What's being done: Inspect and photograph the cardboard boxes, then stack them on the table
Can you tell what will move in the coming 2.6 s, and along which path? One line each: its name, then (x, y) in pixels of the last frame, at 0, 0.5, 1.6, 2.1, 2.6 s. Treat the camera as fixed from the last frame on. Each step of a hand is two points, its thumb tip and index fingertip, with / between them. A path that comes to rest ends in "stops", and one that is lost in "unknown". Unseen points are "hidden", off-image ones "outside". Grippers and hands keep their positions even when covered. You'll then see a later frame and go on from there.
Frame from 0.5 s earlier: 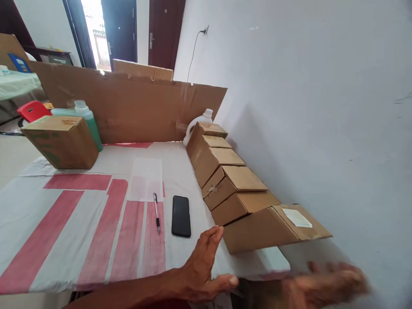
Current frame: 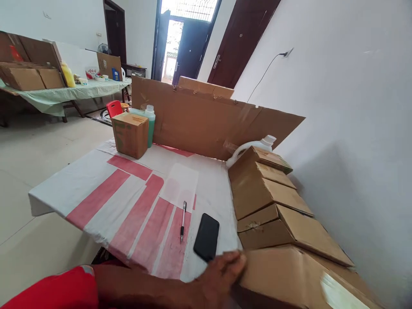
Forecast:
narrow cardboard box with white label: (293, 280) (148, 192) (165, 207) (163, 205) (146, 252)
left hand: outside/(243, 259) (135, 214)/(133, 202) (158, 225)/(154, 188) (155, 169)/(159, 164) (153, 202)/(160, 192)

